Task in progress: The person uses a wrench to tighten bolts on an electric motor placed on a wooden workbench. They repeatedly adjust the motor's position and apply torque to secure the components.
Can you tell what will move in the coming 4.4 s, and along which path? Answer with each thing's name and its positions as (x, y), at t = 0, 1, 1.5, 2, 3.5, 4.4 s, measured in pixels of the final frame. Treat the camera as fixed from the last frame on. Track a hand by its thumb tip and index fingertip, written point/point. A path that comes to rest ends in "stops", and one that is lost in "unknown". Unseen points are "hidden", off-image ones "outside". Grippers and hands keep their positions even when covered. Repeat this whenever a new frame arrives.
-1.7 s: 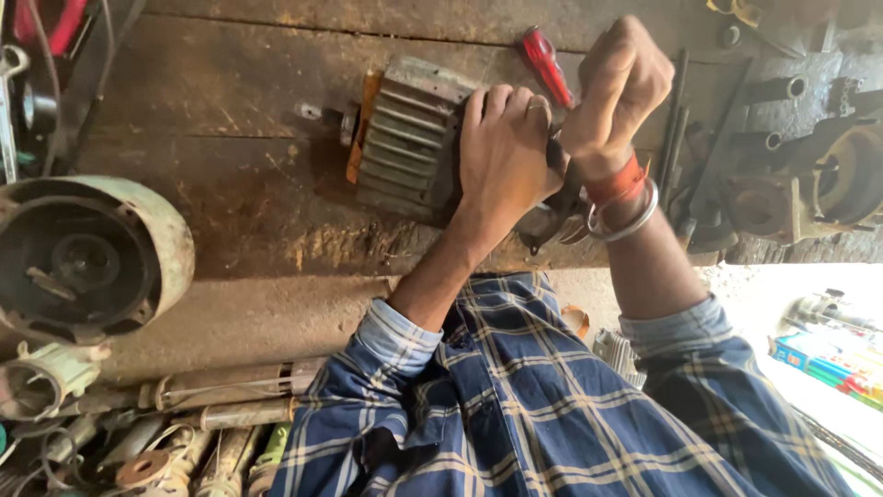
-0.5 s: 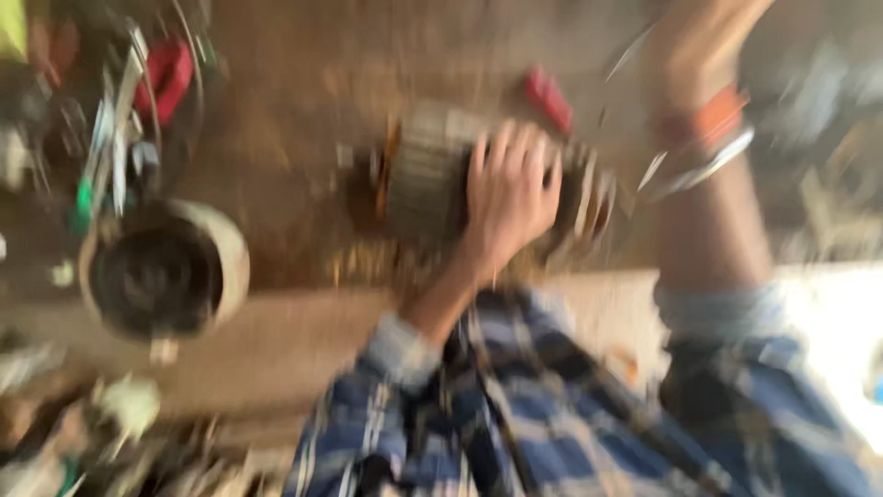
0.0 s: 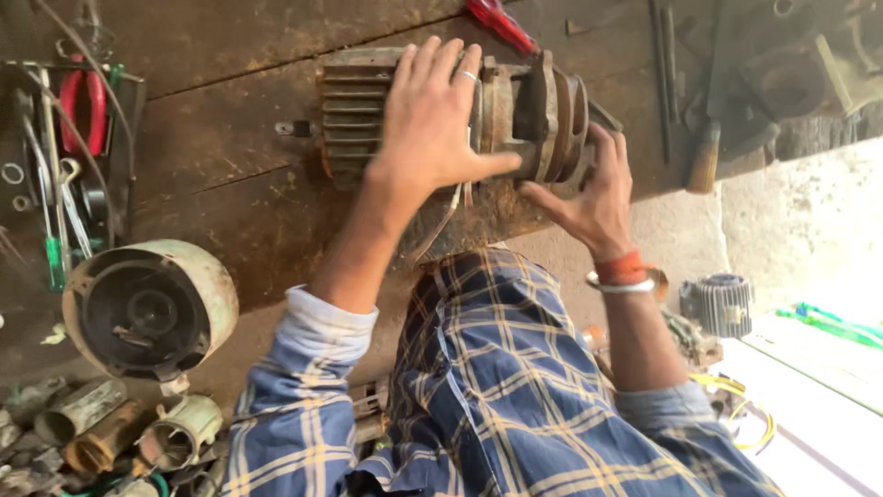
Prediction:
finned electric motor with pump flange: (444, 117) (500, 172) (524, 153) hidden (487, 79) (490, 85)
small open-ended steel wrench: (604, 116) (637, 232) (650, 279) (543, 244) (619, 215) (590, 196)
left hand: (514, 158)/(470, 40) (422, 230)/(499, 137) (506, 230)/(529, 90) unknown
right hand: (535, 177)/(581, 124) (523, 261)/(600, 204) (752, 246)/(719, 262) (576, 232)/(565, 242) (618, 223)/(655, 192) (594, 221)/(610, 217)

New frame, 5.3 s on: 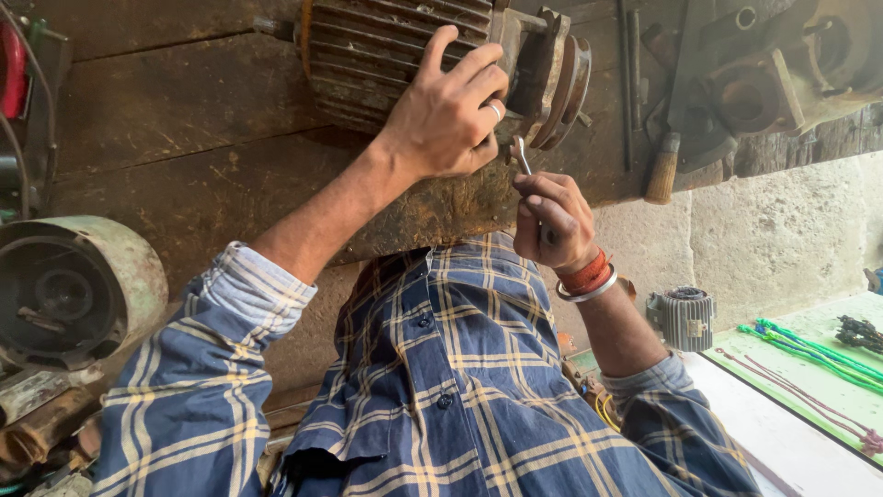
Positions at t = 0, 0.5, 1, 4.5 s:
finned electric motor with pump flange: (439, 69) (436, 67) (440, 65) (450, 101)
small open-ended steel wrench: (527, 168) (522, 165) (529, 157) (478, 189)
left hand: (489, 125)/(484, 114) (492, 131)/(482, 113) (494, 121)/(484, 110) (455, 168)/(449, 19)
right hand: (530, 192)/(540, 193) (520, 192)/(530, 195) (535, 180)/(540, 184) (474, 208)/(490, 173)

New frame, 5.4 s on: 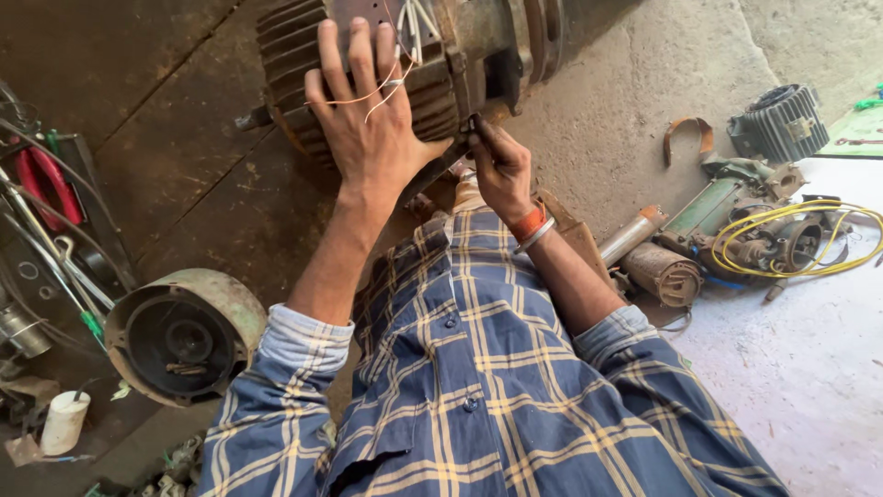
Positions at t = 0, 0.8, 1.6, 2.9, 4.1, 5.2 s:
finned electric motor with pump flange: (407, 66) (413, 62) (408, 52) (428, 58) (430, 40) (414, 50)
small open-ended steel wrench: (472, 135) (478, 134) (478, 142) (487, 158) (482, 137) (526, 112)
left hand: (452, 126)/(379, 33) (452, 131)/(386, 1) (444, 133)/outside (444, 129)/(412, 68) (468, 114)/(450, 23) (469, 124)/(437, 32)
right hand: (470, 139)/(470, 118) (482, 137)/(475, 122) (490, 138)/(482, 120) (488, 154)/(485, 145) (484, 139)/(479, 127) (515, 124)/(517, 107)

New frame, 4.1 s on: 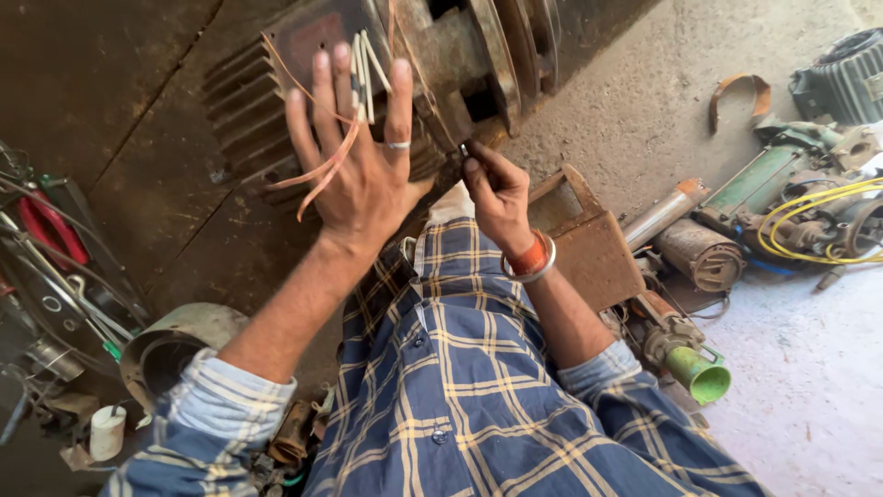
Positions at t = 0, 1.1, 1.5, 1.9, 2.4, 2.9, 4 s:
finned electric motor with pump flange: (379, 86) (366, 94) (375, 97) (367, 101) (368, 103) (361, 107) (368, 95)
small open-ended steel wrench: (468, 157) (514, 130) (480, 154) (467, 154) stops
left hand: (439, 152)/(394, 75) (446, 157)/(382, 84) (445, 160)/(391, 88) (433, 152)/(388, 87) (390, 132)/(390, 91) (386, 128)/(389, 98) (431, 143)/(382, 60)
right hand: (469, 161)/(463, 147) (502, 145)/(503, 124) (487, 142)/(468, 125) (474, 150)/(464, 131) (472, 160)/(470, 133) (468, 157)/(466, 141) (476, 153)/(471, 132)

